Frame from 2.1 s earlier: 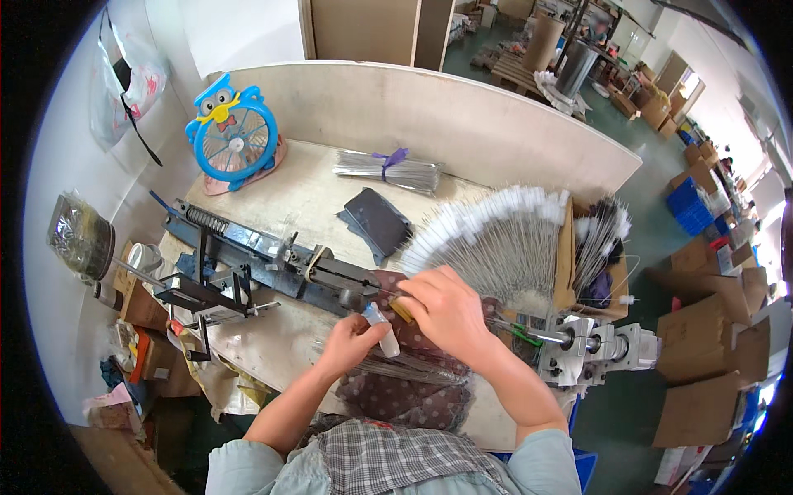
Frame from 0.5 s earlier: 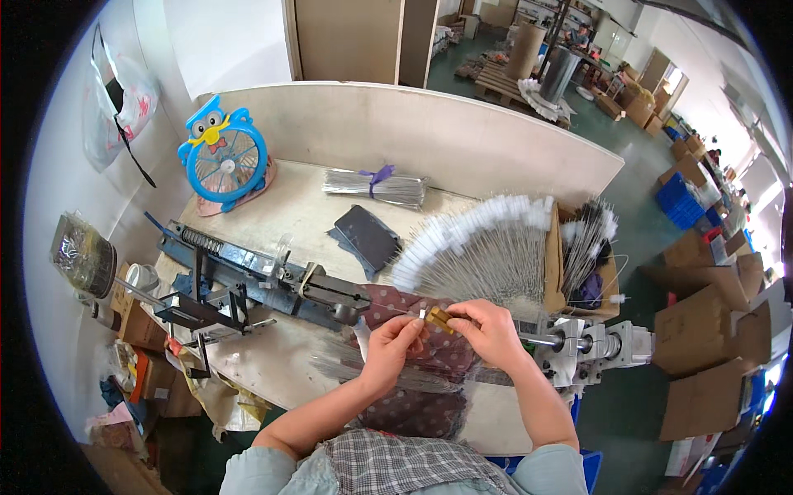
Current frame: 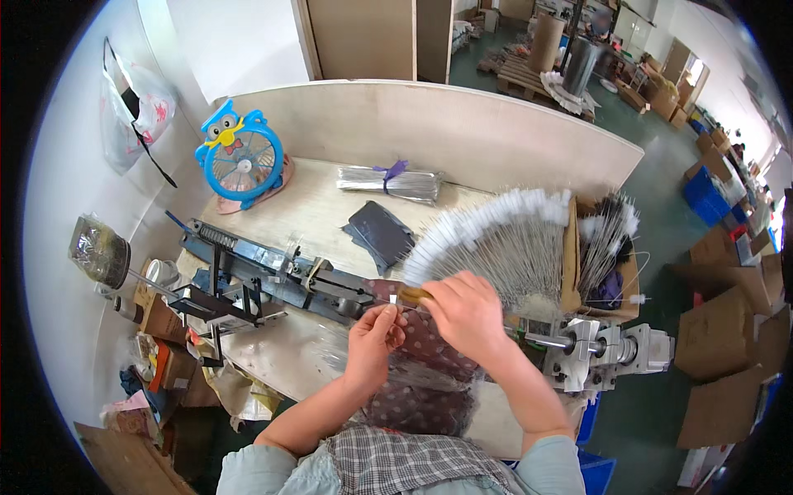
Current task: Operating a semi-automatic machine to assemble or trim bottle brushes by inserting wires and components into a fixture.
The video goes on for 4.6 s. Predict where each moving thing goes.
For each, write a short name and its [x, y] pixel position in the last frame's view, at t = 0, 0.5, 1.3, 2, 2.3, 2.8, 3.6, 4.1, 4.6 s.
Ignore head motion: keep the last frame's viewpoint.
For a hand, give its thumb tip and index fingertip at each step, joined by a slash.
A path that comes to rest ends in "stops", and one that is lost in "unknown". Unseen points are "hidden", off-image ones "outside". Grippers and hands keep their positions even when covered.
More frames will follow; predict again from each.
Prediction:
white clamp lever handle: [372, 336] [372, 336] [372, 336] [372, 336] [372, 336] [372, 336] [372, 336] [372, 336] [352, 325]
yellow bristle clip: [414, 295] [405, 310] [395, 304] [398, 304] [399, 301] [402, 307] [396, 318] stops
white bristle tuft: [393, 299] [386, 303] [386, 303] [386, 305] [388, 303] [388, 307] [406, 311] stops
left hand: [387, 308]/[395, 312] [382, 305]/[404, 314] [390, 309]/[392, 309] [388, 310]/[394, 310] [396, 309]/[399, 307] [356, 303]/[393, 309] [211, 339]/[219, 344] [266, 349]/[276, 342] [350, 310]/[371, 325]
right hand: [428, 304]/[429, 292] [408, 307]/[411, 302] [410, 318]/[407, 303] [407, 316]/[406, 298] [412, 317]/[409, 301] [427, 327]/[428, 313] [473, 377]/[472, 371] [470, 384]/[465, 372] [491, 393]/[489, 382]

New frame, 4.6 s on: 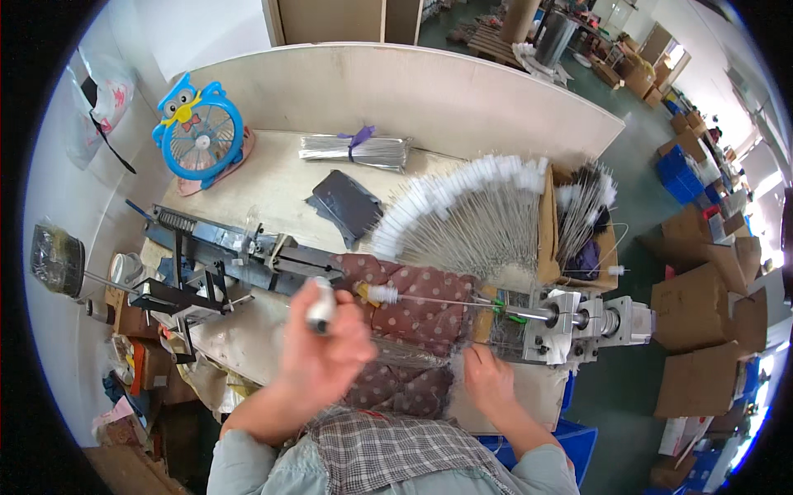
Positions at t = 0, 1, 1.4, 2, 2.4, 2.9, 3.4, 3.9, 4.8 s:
white clamp lever handle: [322, 306] [284, 300] [284, 300] [284, 300] [284, 300] [353, 319] [339, 308] [344, 315] [344, 315]
yellow bristle clip: [368, 295] [368, 295] [368, 295] [368, 295] [366, 294] [363, 294] [365, 290] [373, 311] [431, 295]
wire brush stem: hidden hidden [456, 280] [438, 294] [445, 299] [436, 295] stops
left hand: [318, 289]/[342, 304] [460, 285]/[466, 276] [372, 335]/[376, 317] [422, 279]/[445, 281] [300, 311]/[318, 312] [361, 309]/[348, 325] [362, 319]/[355, 317] [231, 308]/[242, 311] [406, 292]/[416, 295]
right hand: [470, 366]/[468, 354] [492, 290]/[492, 283] [485, 278]/[488, 272] [465, 301]/[464, 294] [352, 284]/[353, 277] [359, 278]/[361, 274] [372, 304]/[372, 297] [379, 318]/[385, 307] [443, 296]/[440, 283]

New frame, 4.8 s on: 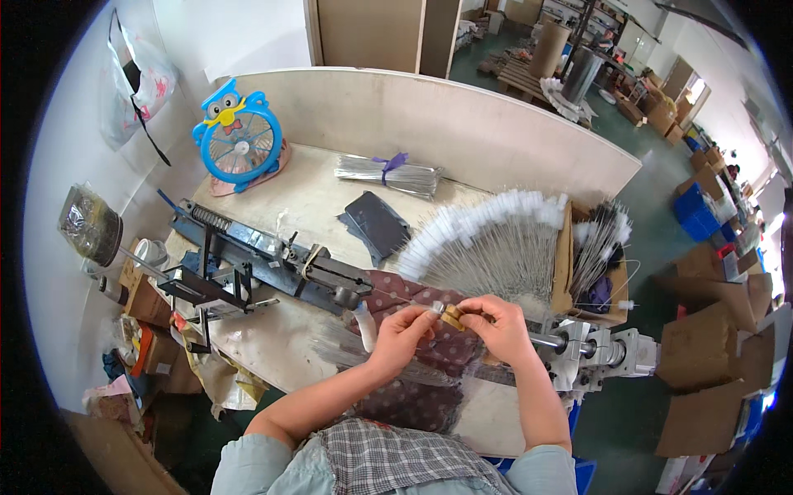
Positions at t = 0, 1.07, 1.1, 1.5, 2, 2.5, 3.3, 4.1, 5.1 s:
yellow bristle clip: [452, 317] [408, 303] [404, 303] [406, 293] [394, 293] [400, 293] [400, 289] [396, 319] [396, 319]
white bristle tuft: [437, 308] [377, 292] [376, 292] [383, 291] [382, 294] [379, 296] [381, 292] [403, 295] [403, 295]
left hand: [429, 313]/[437, 316] [373, 293]/[400, 295] [369, 293]/[397, 294] [381, 299]/[391, 301] [389, 302]/[393, 302] [395, 302]/[399, 298] [394, 300]/[397, 299] [377, 324]/[383, 309] [315, 338]/[326, 332]
right hand: [464, 319]/[462, 307] [396, 304]/[402, 287] [392, 306]/[399, 287] [400, 305]/[397, 291] [406, 311]/[402, 295] [413, 311]/[411, 295] [410, 307]/[405, 291] [441, 344]/[443, 335] [464, 374]/[465, 370]

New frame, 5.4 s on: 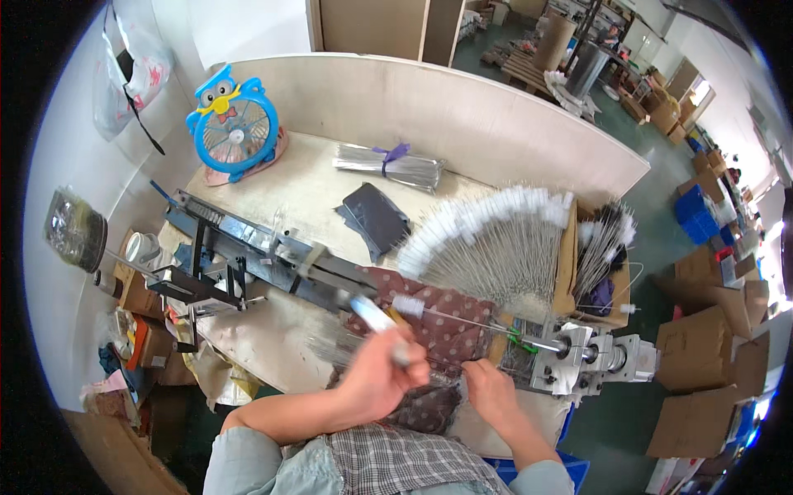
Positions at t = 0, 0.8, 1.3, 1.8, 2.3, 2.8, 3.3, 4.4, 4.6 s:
white clamp lever handle: [382, 325] [314, 305] [314, 305] [314, 308] [377, 334] [364, 324] stops
yellow bristle clip: [396, 317] [396, 317] [396, 317] [396, 317] [396, 317] [405, 327] [397, 336] [399, 285] [407, 299]
wire brush stem: hidden hidden [437, 314] [467, 320] [435, 306] stops
left hand: [379, 318]/[389, 328] [497, 334]/[498, 328] [404, 352]/[412, 338] [326, 293]/[356, 315] [376, 314]/[377, 322] [329, 311]/[324, 306] [250, 303]/[258, 306] [388, 296]/[396, 302] [385, 296]/[400, 308]
right hand: [469, 376]/[467, 368] [536, 318]/[535, 305] [464, 319]/[465, 312] [379, 292]/[384, 290] [410, 314]/[413, 302] [404, 334]/[410, 323] [407, 342]/[414, 331] [410, 291]/[412, 284] [411, 293]/[412, 288]

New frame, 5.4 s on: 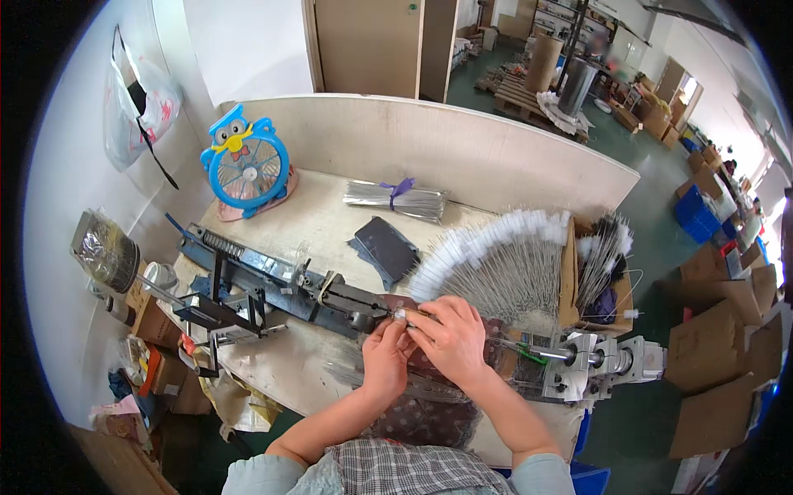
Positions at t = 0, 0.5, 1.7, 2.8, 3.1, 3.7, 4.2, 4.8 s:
white clamp lever handle: [384, 346] [384, 346] [384, 346] [384, 346] [384, 346] [384, 346] [356, 333] [340, 330]
yellow bristle clip: [410, 314] [410, 313] [413, 314] [408, 334] stops
white bristle tuft: [400, 314] [402, 316] [401, 319] [423, 321] [423, 321] [423, 321] [423, 321] [424, 338]
left hand: [399, 321]/[406, 318] [401, 323]/[405, 320] [408, 324]/[411, 320] [388, 335]/[400, 329] [260, 346]/[272, 345] [286, 357]/[297, 353] [350, 321]/[373, 338] [508, 350]/[513, 339]
right hand: [418, 330]/[416, 314] [421, 333]/[419, 316] [426, 331]/[428, 316] [446, 347]/[448, 338] [464, 382]/[461, 378] [482, 389]/[476, 383] [475, 388]/[473, 379] [536, 327]/[537, 317]

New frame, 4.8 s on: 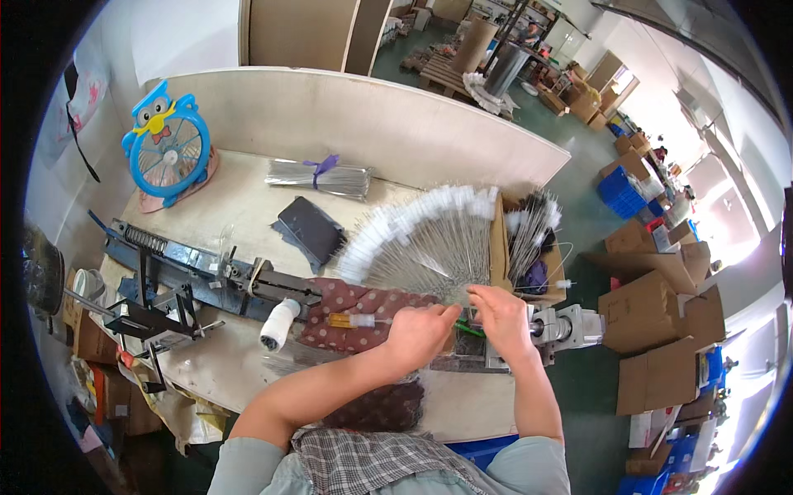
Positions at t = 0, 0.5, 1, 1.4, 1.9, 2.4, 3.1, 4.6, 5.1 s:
white clamp lever handle: [279, 324] [279, 324] [277, 325] [337, 339] [320, 329] [320, 336] [320, 336] hidden hidden
yellow bristle clip: [339, 321] [339, 321] [339, 321] [344, 319] [341, 321] [349, 333] [392, 305] [344, 295] [339, 296]
wire brush stem: [434, 272] [408, 306] [425, 316] [425, 315] [425, 315] [425, 315] [425, 315] hidden hidden
white bristle tuft: hidden hidden hidden hidden hidden hidden [375, 309] [336, 298] [338, 300]
left hand: [448, 326]/[451, 315] [395, 337]/[406, 324] [266, 318]/[290, 329] [334, 330]/[320, 345] [333, 341]/[322, 342] [200, 331]/[209, 335] [372, 312]/[377, 314] [334, 306]/[341, 303] [339, 306]/[341, 302]
right hand: [475, 301]/[475, 291] [437, 316]/[438, 310] [327, 302]/[330, 298] [341, 302]/[341, 295] [346, 326]/[345, 313] [355, 339]/[360, 329] [402, 308]/[400, 296] [350, 309]/[347, 296] [358, 315]/[354, 297]

